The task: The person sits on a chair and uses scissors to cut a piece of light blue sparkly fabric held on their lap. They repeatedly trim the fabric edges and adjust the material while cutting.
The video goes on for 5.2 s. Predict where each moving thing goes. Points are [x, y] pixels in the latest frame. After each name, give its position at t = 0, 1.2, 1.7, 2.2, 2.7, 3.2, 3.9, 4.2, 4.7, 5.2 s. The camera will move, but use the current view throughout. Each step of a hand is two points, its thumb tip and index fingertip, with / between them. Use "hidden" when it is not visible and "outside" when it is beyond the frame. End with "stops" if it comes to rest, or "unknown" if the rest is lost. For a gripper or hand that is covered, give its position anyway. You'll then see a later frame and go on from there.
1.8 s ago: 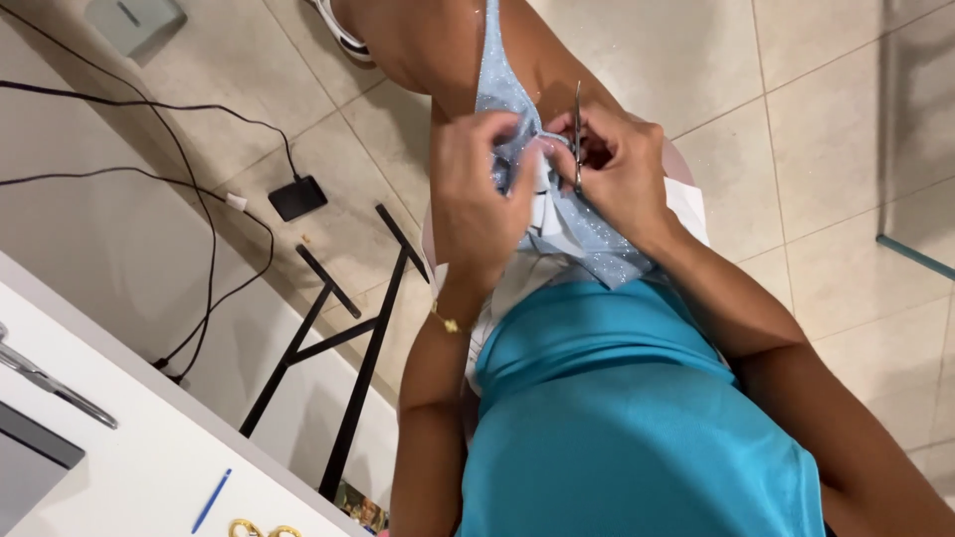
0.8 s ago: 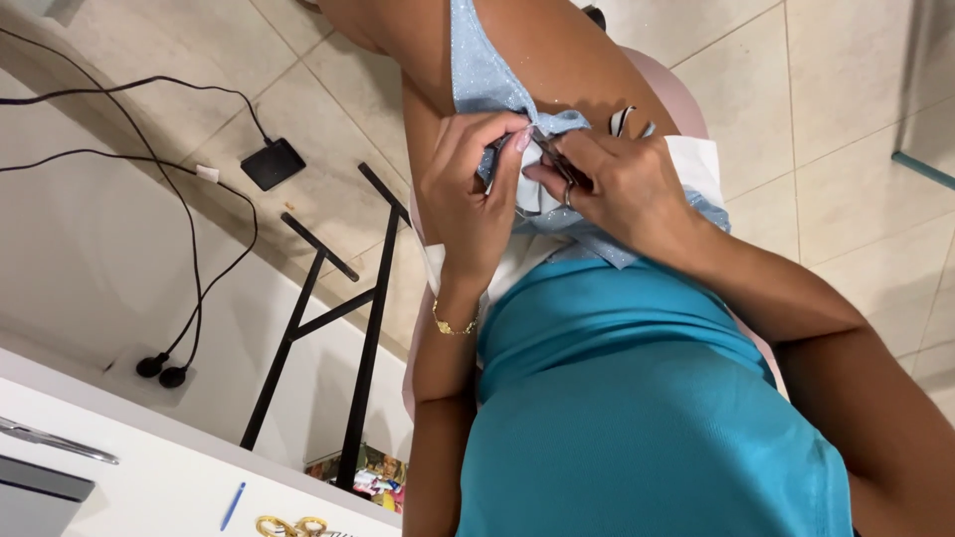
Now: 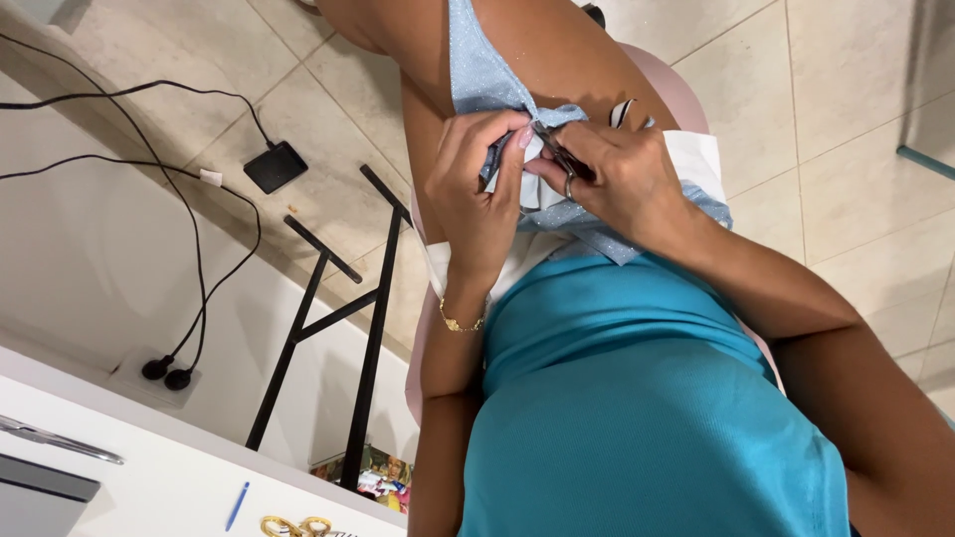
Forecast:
small silver scissors: [557, 152] [560, 150] [559, 149] [558, 147] [558, 147] [558, 148] [557, 150] [557, 150] [590, 163] [580, 119]
left hand: [522, 127]/[526, 118] [519, 130]/[525, 120] [521, 129]/[528, 119] [524, 129]/[531, 118] [520, 127]/[528, 120] [521, 128]/[528, 119] [514, 126]/[524, 120] [518, 127]/[527, 120] [518, 128]/[526, 118] [498, 134]/[503, 126]
right hand: [543, 162]/[560, 157] [541, 168]/[559, 157] [539, 169]/[557, 157] [540, 167]/[559, 156] [541, 168]/[558, 158] [539, 167]/[556, 157] [534, 174]/[556, 159] [536, 171]/[556, 158] [545, 168]/[562, 156] [548, 94]/[562, 93]

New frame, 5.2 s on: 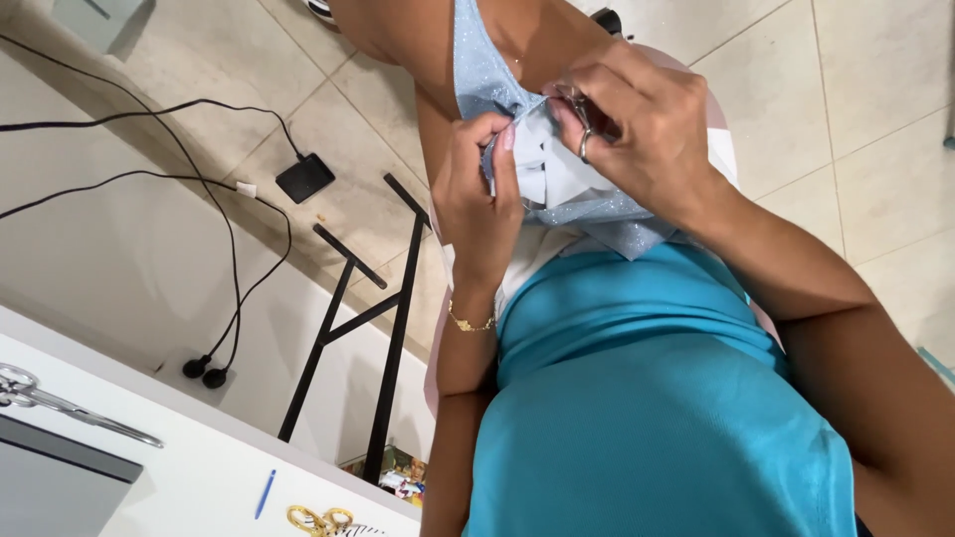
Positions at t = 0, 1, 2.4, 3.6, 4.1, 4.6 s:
small silver scissors: [580, 113] [559, 152] [563, 151] [568, 145] [596, 164] [573, 134]
left hand: [501, 131]/[507, 123] [532, 121]/[535, 105] [536, 121]/[539, 105] [542, 121]/[546, 107] [539, 121]/[541, 110] [512, 141]/[512, 132]
right hand: [550, 90]/[562, 89] [541, 168]/[557, 156] [544, 166]/[555, 154] [550, 163]/[562, 155] [553, 168]/[583, 154] [542, 108]/[550, 98]

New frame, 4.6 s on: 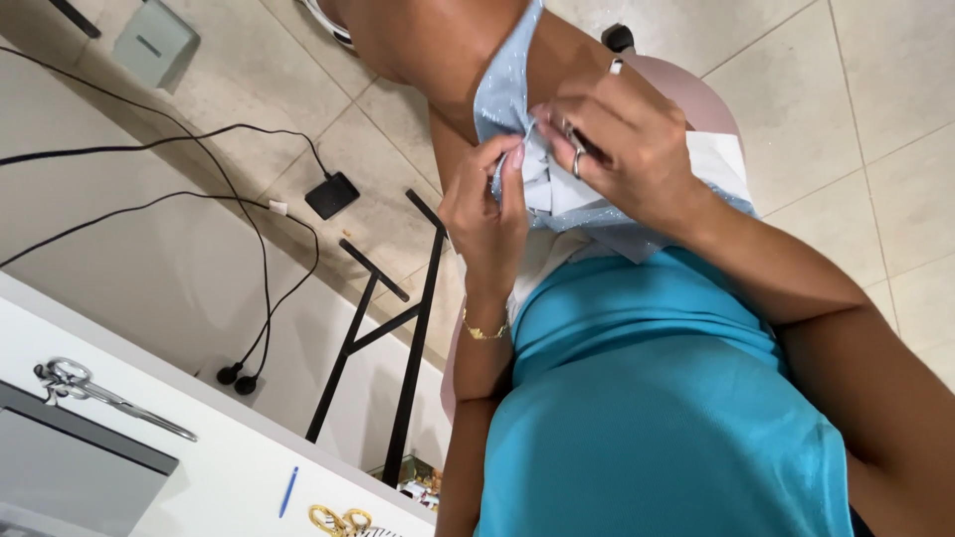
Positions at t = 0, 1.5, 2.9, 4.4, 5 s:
light blue sparkly fabric: [542, 167] [532, 145] [537, 149] [541, 149] [544, 160]
small silver scissors: [571, 140] [552, 148] [558, 156] [561, 149] [573, 127]
left hand: [515, 150]/[515, 141] [522, 117]/[522, 104] [523, 121]/[526, 109] [532, 122]/[535, 113] [523, 126]/[526, 121]
right hand: [541, 117]/[548, 108] [545, 169]/[554, 164] [540, 174]/[555, 167] [541, 171]/[557, 166] [550, 107]/[559, 102]

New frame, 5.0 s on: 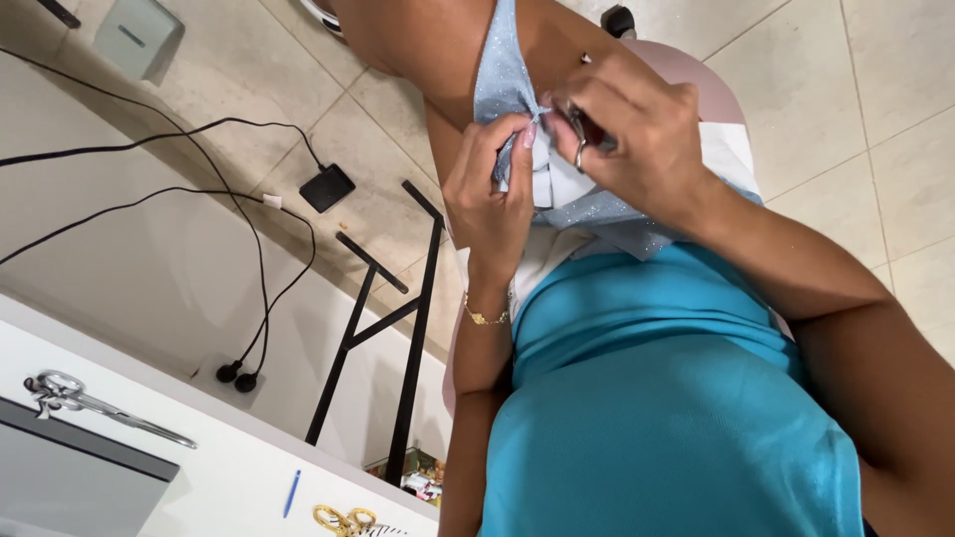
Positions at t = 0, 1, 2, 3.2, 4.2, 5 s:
light blue sparkly fabric: [546, 161] [545, 150] [548, 146] [550, 148] [552, 168] [520, 173]
small silver scissors: [576, 127] [557, 153] [564, 148] [564, 152] [580, 117] [506, 105]
left hand: [523, 127]/[527, 121] [529, 125]/[532, 112] [531, 123]/[537, 113] [536, 124]/[541, 115] [531, 154]/[530, 150] [485, 132]/[457, 117]
right hand: [552, 105]/[561, 100] [546, 159]/[555, 156] [550, 155]/[559, 159] [546, 162]/[554, 159] [555, 103]/[559, 100] [479, 112]/[492, 97]

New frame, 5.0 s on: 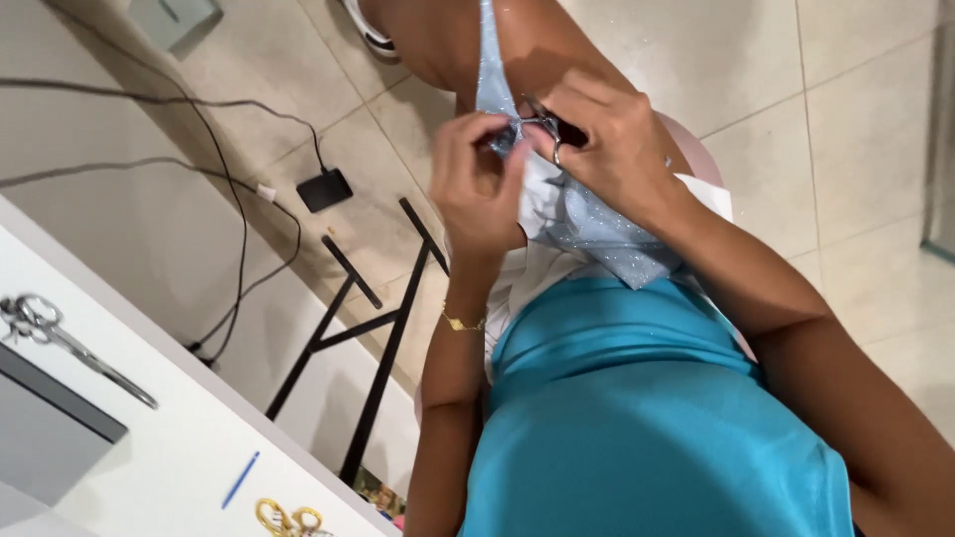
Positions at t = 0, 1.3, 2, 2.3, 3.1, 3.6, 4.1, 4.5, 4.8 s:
light blue sparkly fabric: [549, 182] [616, 323] [626, 335] [629, 337] [628, 331] [631, 334] [633, 350] [636, 351] [639, 356]
small silver scissors: [546, 122] [626, 379] [617, 343] [620, 339] [617, 340] [622, 343] [622, 345] stops
left hand: [528, 139]/[506, 121] [583, 336]/[580, 337] [602, 357]/[602, 360] [603, 358]/[605, 362] [598, 355]/[603, 360] [603, 351]/[612, 360] [600, 363]/[617, 370] [603, 365]/[620, 373] [608, 373]/[627, 378]
right hand: [522, 124]/[535, 113] [586, 379]/[599, 375] [600, 336]/[620, 350] [601, 332]/[631, 352] [595, 343]/[619, 348] [595, 341]/[625, 348] [595, 347]/[624, 352] [596, 345]/[627, 353] [594, 346]/[634, 355]

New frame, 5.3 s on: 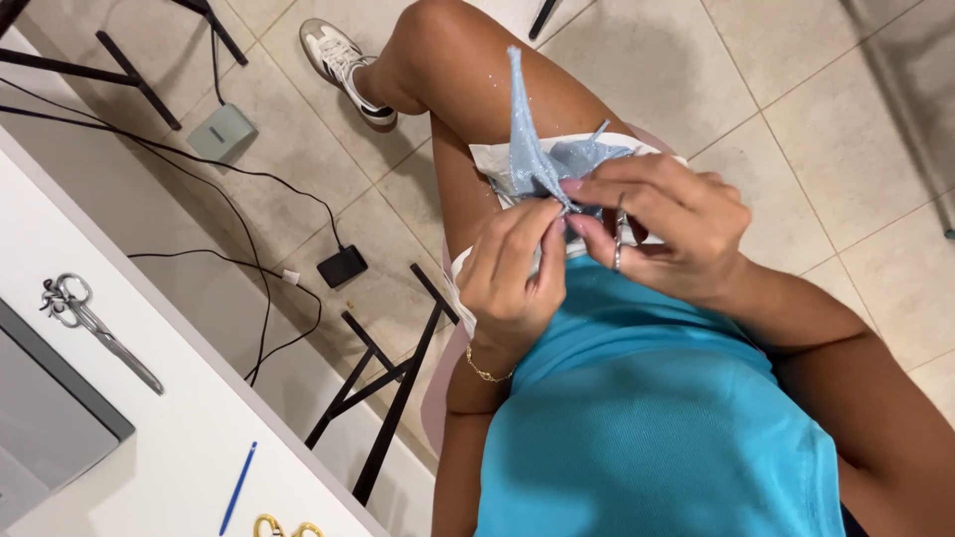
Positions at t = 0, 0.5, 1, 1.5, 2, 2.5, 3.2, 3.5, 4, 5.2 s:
light blue sparkly fabric: [555, 172] [550, 181] [578, 174] [587, 178] [588, 176] [588, 177] [584, 178] [578, 172] [529, 145] [496, 108]
small silver scissors: [619, 228] [619, 228] [586, 246] [590, 249] [595, 253] [593, 258] [596, 251] [593, 243] [548, 174] [538, 168]
left hand: [554, 213]/[554, 203] [559, 212]/[547, 206] [555, 208]/[557, 198] [565, 215]/[565, 203] [560, 214]/[565, 202] [563, 215]/[565, 207] [569, 218]/[570, 213] [565, 207]/[566, 201] [520, 143]/[518, 131] [499, 112]/[497, 100]
right hand: [566, 212]/[574, 185] [576, 207]/[574, 189] [575, 241]/[583, 244] [576, 251]/[590, 247] [574, 246]/[587, 249] [574, 259]/[597, 272] [571, 254]/[606, 275] [567, 250]/[604, 270] [527, 192]/[541, 197] [516, 183]/[526, 186]

